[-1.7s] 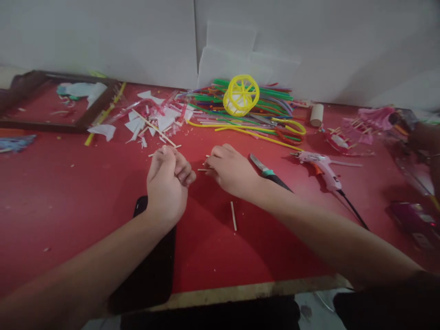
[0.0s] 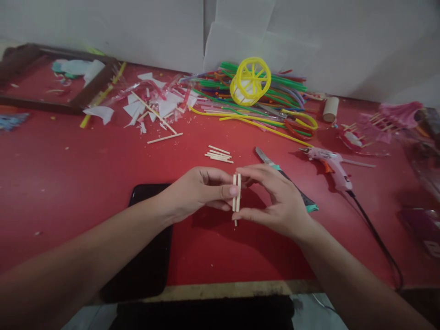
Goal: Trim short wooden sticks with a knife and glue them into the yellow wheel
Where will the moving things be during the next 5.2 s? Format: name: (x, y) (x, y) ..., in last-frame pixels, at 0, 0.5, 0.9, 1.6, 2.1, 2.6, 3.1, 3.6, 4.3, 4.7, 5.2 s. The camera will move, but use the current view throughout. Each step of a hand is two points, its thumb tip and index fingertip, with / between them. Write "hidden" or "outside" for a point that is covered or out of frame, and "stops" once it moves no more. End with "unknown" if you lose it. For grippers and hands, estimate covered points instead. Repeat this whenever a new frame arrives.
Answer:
short wooden stick: (234, 193) (235, 197) (235, 197) (236, 200) (237, 200) (238, 204) (241, 203) (244, 205) (244, 203) (242, 205) (232, 203)
short wooden stick: (239, 192) (238, 197) (239, 197) (240, 200) (241, 200) (242, 205) (245, 204) (248, 205) (248, 203) (245, 205) (251, 194)
left hand: (243, 192)/(238, 194) (246, 199)/(240, 196) (246, 197)/(238, 196) (248, 207)/(240, 199) (249, 205)/(240, 198) (250, 210)/(244, 201) (245, 185)/(245, 200) (234, 195)/(246, 196) (240, 194)/(245, 196) (249, 203)/(243, 200) (229, 200)/(233, 186)
right hand: (232, 218)/(235, 174) (232, 222)/(233, 177) (232, 223)/(233, 179) (232, 221)/(235, 183) (232, 223)/(236, 183) (232, 224)/(238, 188) (235, 224)/(241, 185) (236, 228)/(243, 186) (236, 226)/(244, 184) (234, 226)/(241, 186) (240, 219)/(248, 172)

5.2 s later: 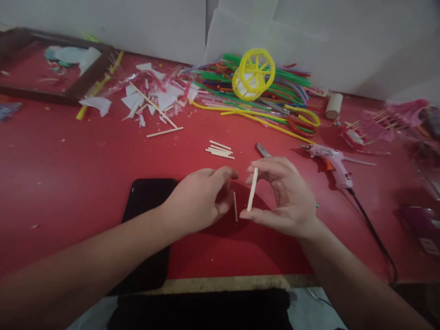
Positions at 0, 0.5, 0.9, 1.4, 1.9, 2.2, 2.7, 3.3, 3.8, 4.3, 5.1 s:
utility knife with teal and black handle: (279, 169) (279, 169) (278, 172) (259, 176) (259, 190) (261, 189) (263, 190) (263, 193) (276, 183) (264, 192) (265, 193)
short wooden stick: (233, 198) (223, 196) stops
short wooden stick: (252, 190) (237, 185) (230, 165) (231, 168) hidden hidden hidden hidden (237, 178) (239, 180) (242, 183)
left hand: (229, 196)/(234, 182) (247, 179)/(242, 179) (232, 166)/(231, 174) (232, 169)/(232, 182) (232, 191)/(241, 189) (226, 189)/(240, 187) (228, 189)/(241, 189) (231, 192)/(240, 199) (231, 182)/(240, 195) (232, 189)/(244, 197) (231, 192)/(244, 188)
right hand: (241, 214)/(251, 167) (235, 200)/(237, 164) (273, 177)/(283, 176) (249, 182)/(249, 171) (244, 195)/(246, 187) (245, 191)/(248, 187) (246, 193)/(247, 188) (248, 197)/(250, 197) (266, 179)/(265, 180) (247, 197)/(250, 195) (245, 200)/(252, 195)

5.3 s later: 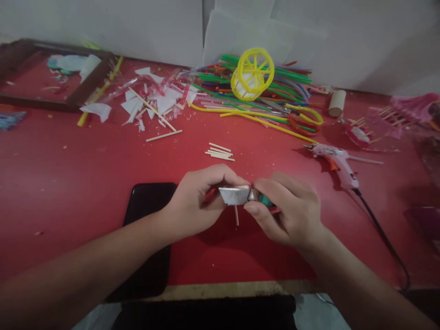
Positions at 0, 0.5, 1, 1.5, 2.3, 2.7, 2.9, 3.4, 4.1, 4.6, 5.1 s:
utility knife with teal and black handle: (265, 199) (265, 200) (267, 202) (312, 170) (265, 199) (267, 199) (282, 185) (265, 199) stops
short wooden stick: (242, 187) (242, 189) (240, 191) (239, 202) (242, 185) (244, 186) stops
left hand: (233, 198)/(244, 192) (231, 198)/(242, 195) (233, 200)/(241, 196) (241, 198)/(238, 207) (237, 193)/(241, 196) (246, 196)/(241, 201) (248, 193)/(246, 206) (235, 196)/(245, 197) (229, 196)/(242, 195) stops
right hand: (246, 203)/(254, 198) (246, 206)/(252, 199) (247, 209)/(252, 200) (285, 168)/(285, 175) (245, 203)/(251, 196) (246, 199)/(254, 196) (259, 188)/(262, 188) (246, 203)/(252, 198) stops

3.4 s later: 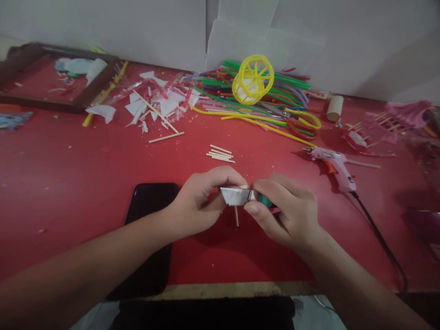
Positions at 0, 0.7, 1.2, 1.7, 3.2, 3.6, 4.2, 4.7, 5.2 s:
left hand: (235, 197)/(245, 197) (230, 197)/(243, 195) (230, 197)/(243, 196) (230, 197)/(243, 197) (229, 195)/(244, 202) (227, 195)/(242, 201) (223, 197)/(241, 206) (221, 199)/(243, 207) (230, 195)/(237, 213)
right hand: (246, 203)/(252, 199) (244, 206)/(250, 199) (245, 205)/(250, 199) (245, 205)/(250, 201) (247, 209)/(251, 202) (247, 208)/(251, 202) (246, 211)/(252, 203) (246, 205)/(251, 201) (262, 189)/(266, 188)

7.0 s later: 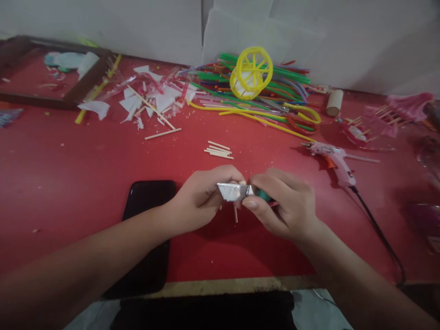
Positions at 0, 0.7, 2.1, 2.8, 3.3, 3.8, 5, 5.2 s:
utility knife with teal and black handle: (263, 194) (271, 188) (263, 197) (282, 165) (272, 170) stops
short wooden stick: hidden hidden (242, 187) (233, 171) (233, 185) (238, 193) (243, 187) (233, 170)
left hand: (225, 193)/(238, 198) (234, 186)/(242, 198) (224, 194)/(240, 201) (238, 170)/(237, 176) (243, 174)/(236, 178) (248, 181)/(240, 183) (248, 193)/(244, 194) (240, 174)/(236, 183)
right hand: (244, 201)/(249, 193) (249, 190)/(254, 188) (242, 205)/(248, 197) (265, 166)/(267, 158) (254, 178)/(256, 155) (231, 220)/(237, 173) (253, 184)/(246, 175) (263, 167)/(276, 150)

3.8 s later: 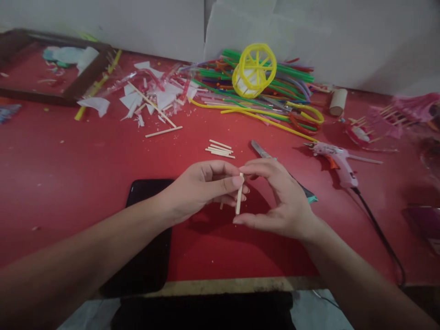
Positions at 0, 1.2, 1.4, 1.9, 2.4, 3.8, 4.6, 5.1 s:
utility knife with teal and black handle: (280, 169) (280, 169) (280, 169) (279, 167) (259, 192) (259, 195) (247, 168) (246, 176)
short wooden stick: (240, 193) (245, 187) (235, 169) (234, 170) (243, 179) (242, 183) (229, 162) (231, 172)
left hand: (251, 182)/(242, 183) (250, 194)/(246, 194) (242, 174)/(237, 183) (235, 172)/(235, 182) (239, 191)/(241, 193) (236, 190)/(237, 198) (225, 172)/(230, 177) (221, 183)/(227, 185)
right hand: (232, 220)/(239, 173) (255, 184)/(248, 175) (265, 167)/(279, 150) (269, 175)/(270, 158) (245, 199)/(247, 189) (246, 201)/(248, 195) (238, 180)/(233, 169) (235, 190)/(236, 177)

